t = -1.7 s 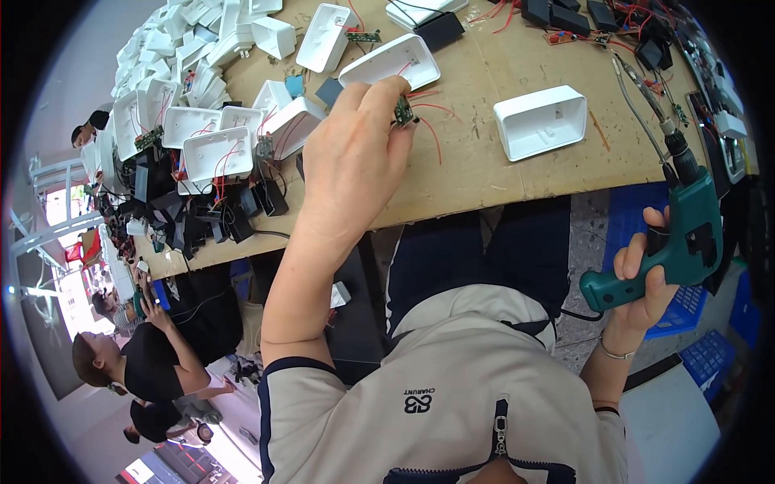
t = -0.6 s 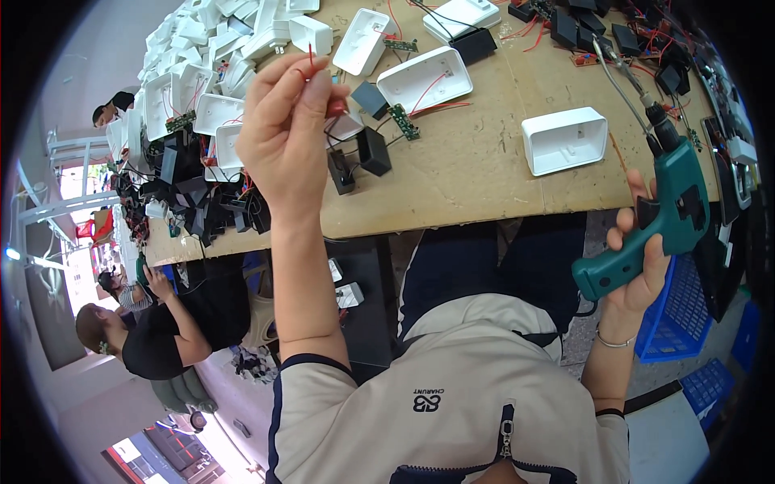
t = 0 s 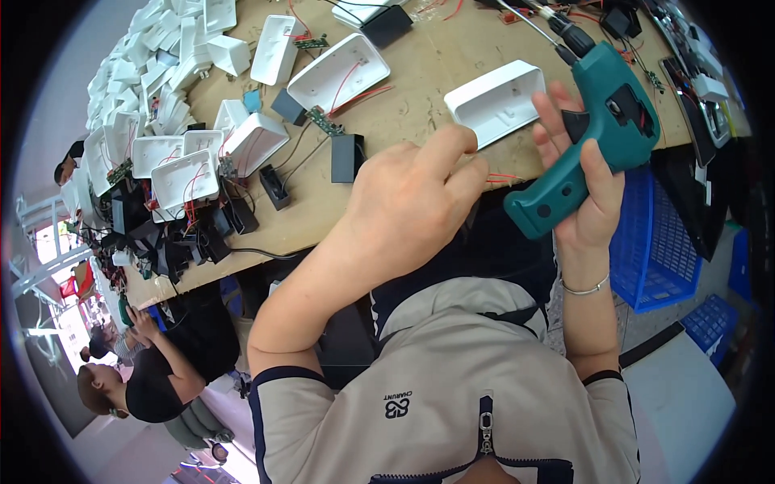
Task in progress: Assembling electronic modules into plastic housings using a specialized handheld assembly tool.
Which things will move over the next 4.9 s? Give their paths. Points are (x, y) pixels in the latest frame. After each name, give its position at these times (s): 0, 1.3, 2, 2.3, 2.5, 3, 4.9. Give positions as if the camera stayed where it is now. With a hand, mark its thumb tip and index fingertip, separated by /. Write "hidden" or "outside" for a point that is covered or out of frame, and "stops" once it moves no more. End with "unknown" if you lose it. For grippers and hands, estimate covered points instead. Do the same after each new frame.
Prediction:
green soldering gun: (605, 121) (670, 256) (635, 245) (633, 234) (631, 230) (628, 224) (629, 235)
black module with circuit board and red wires: (346, 159) (381, 174) (382, 166) stops
left hand: (459, 181)/(476, 168) (501, 134)/(500, 127) (497, 116)/(492, 113) (497, 108)/(491, 103) (498, 109)/(492, 104) (498, 108)/(494, 102) (498, 117)/(490, 116)
right hand: (592, 137)/(578, 89) (632, 289)/(660, 220) (583, 295)/(604, 233) (584, 283)/(602, 225) (584, 281)/(603, 223) (583, 274)/(598, 220) (579, 282)/(602, 221)

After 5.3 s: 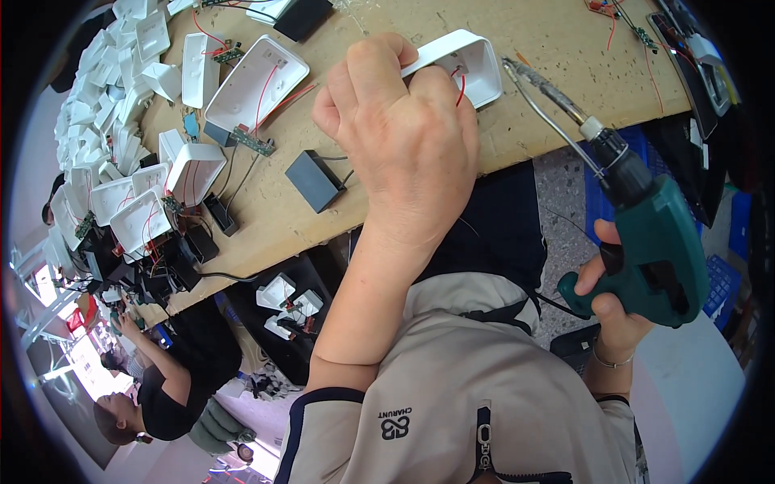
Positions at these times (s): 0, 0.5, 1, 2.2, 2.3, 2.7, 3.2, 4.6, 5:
green soldering gun: (654, 248) (666, 235) (666, 233) (665, 239) (658, 245) (636, 241) (628, 227) (618, 218) (617, 216)
white plastic housing: (454, 67) (445, 75) (432, 73) (432, 73) (432, 73) (447, 68) (449, 65) stops
left hand: (447, 96)/(438, 94) (459, 125)/(448, 94) (452, 126)/(466, 107) (455, 112)/(455, 108) (447, 110)/(446, 106) (445, 91)/(438, 91) (441, 88)/(438, 89) (447, 90)/(438, 93) (447, 91)/(438, 93)
right hand: (591, 298)/(615, 214) (615, 288)/(634, 202) (617, 288)/(638, 199) (614, 293)/(634, 203) (607, 294)/(629, 209) (578, 296)/(598, 217) (568, 286)/(591, 209) (558, 270)/(579, 210) unknown

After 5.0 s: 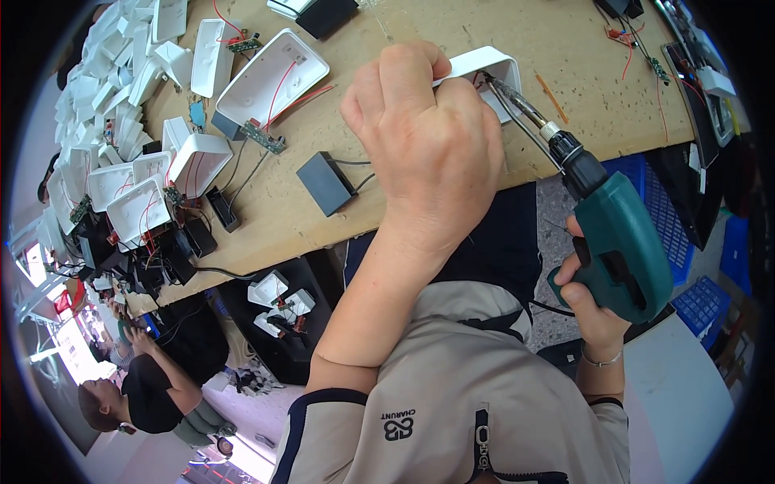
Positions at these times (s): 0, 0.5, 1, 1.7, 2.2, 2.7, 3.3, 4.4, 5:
green soldering gun: (618, 239) (617, 237) (620, 246) (626, 250) (638, 254) (643, 263) (649, 257) (664, 233) (671, 218)
white plastic housing: (476, 79) (477, 77) (479, 80) (483, 95) (473, 78) (474, 82) (463, 91) (225, 323) hidden
left hand: (467, 105)/(459, 106) (468, 104)/(460, 106) (469, 105)/(461, 107) (478, 111)/(470, 108) (469, 101)/(459, 101) (467, 104)/(458, 101) (458, 128)/(434, 60) (293, 328)/(284, 292) outside

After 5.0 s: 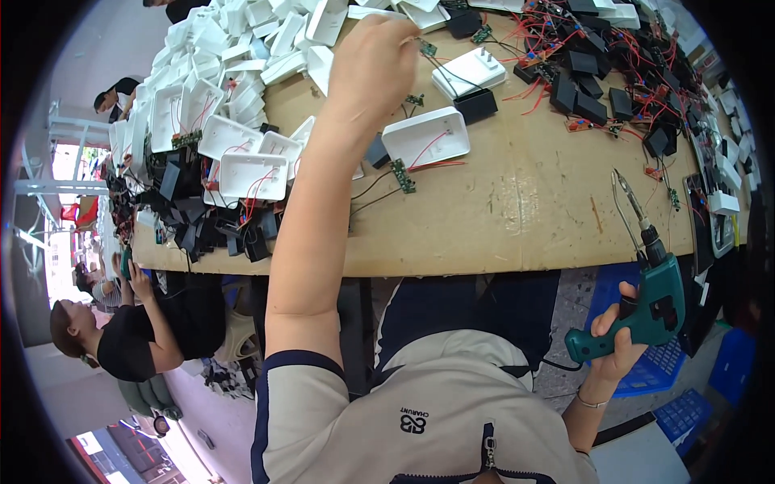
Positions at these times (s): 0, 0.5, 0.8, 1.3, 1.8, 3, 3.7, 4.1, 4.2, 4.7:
green soldering gun: (656, 302) (659, 303) (661, 304) (660, 307) (658, 310) (664, 313) (622, 192) (619, 213) (620, 214) (621, 229)
white plastic housing: (469, 73) (470, 24) (546, 169) (552, 186) (529, 162) (529, 162) (529, 162) (541, 181) stops
black module with circuit board and red wires: (475, 105) (475, 105) (475, 105) (475, 105) (475, 105) (475, 105) (394, 232) (406, 252) (410, 251) (424, 253)
left hand: (416, 41)/(417, 32) (475, 17)/outside (562, 133)/(556, 110) (574, 197)/(562, 157) (525, 97)/(490, 72) (422, 261)/(441, 245) (498, 231)/(499, 223) (519, 238)/(533, 231) (525, 235)/(536, 225) (541, 238)/(548, 233)

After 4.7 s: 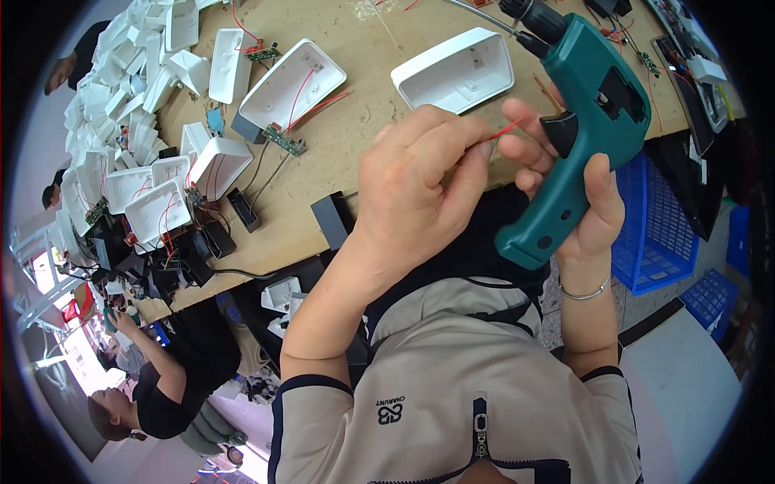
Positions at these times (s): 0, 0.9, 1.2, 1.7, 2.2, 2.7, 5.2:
green soldering gun: (593, 109) (611, 116) (681, 201) (648, 236) (637, 212) (630, 197) (634, 196)
white plastic housing: (453, 73) (453, 73) (453, 73) (465, 64) (472, 61) stops
black module with circuit board and red wires: (333, 219) (330, 220) (338, 215) (349, 205) (351, 203) stops
left hand: (480, 150)/(486, 140) (473, 145)/(477, 135) (462, 116)/(463, 103) (467, 89)/(460, 85) (462, 83)/(452, 80) stops
right hand: (612, 152)/(543, 88) (629, 178)/(568, 103) (648, 257)/(646, 160) (597, 283)/(613, 215) (587, 267)/(598, 203) (583, 250)/(594, 194) (585, 251)/(604, 185)

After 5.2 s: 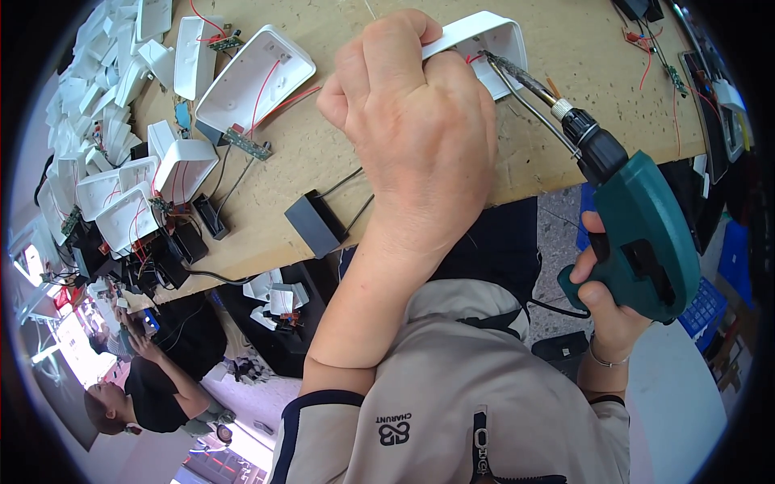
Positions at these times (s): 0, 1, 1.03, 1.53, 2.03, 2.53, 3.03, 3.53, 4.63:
green soldering gun: (642, 230) (682, 237) (686, 226) (617, 107) (622, 150) (619, 152) (616, 151) (612, 148) (673, 221)
white plastic housing: (475, 53) (476, 54) (476, 54) (475, 56) (482, 91) (472, 94) (465, 96) (461, 87) (481, 86)
black module with circuit board and red wires: (316, 223) (317, 222) (317, 222) (317, 224) (317, 228) (316, 231) (322, 237) (316, 239) (313, 231)
left hand: (461, 79)/(449, 70) (461, 77)/(449, 69) (462, 76)/(450, 68) (462, 74)/(454, 67) (477, 130)/(475, 112) (457, 174)/(456, 143) (481, 191)/(496, 166) (471, 146)/(488, 120) (453, 99)/(450, 99)
right hand: (579, 286)/(610, 208) (625, 311)/(644, 201) (642, 309)/(649, 191) (651, 152)/(568, 59) (646, 213)/(582, 105) (643, 202)/(578, 108) (635, 202)/(573, 110) (635, 207)/(570, 110) (638, 295)/(616, 175)

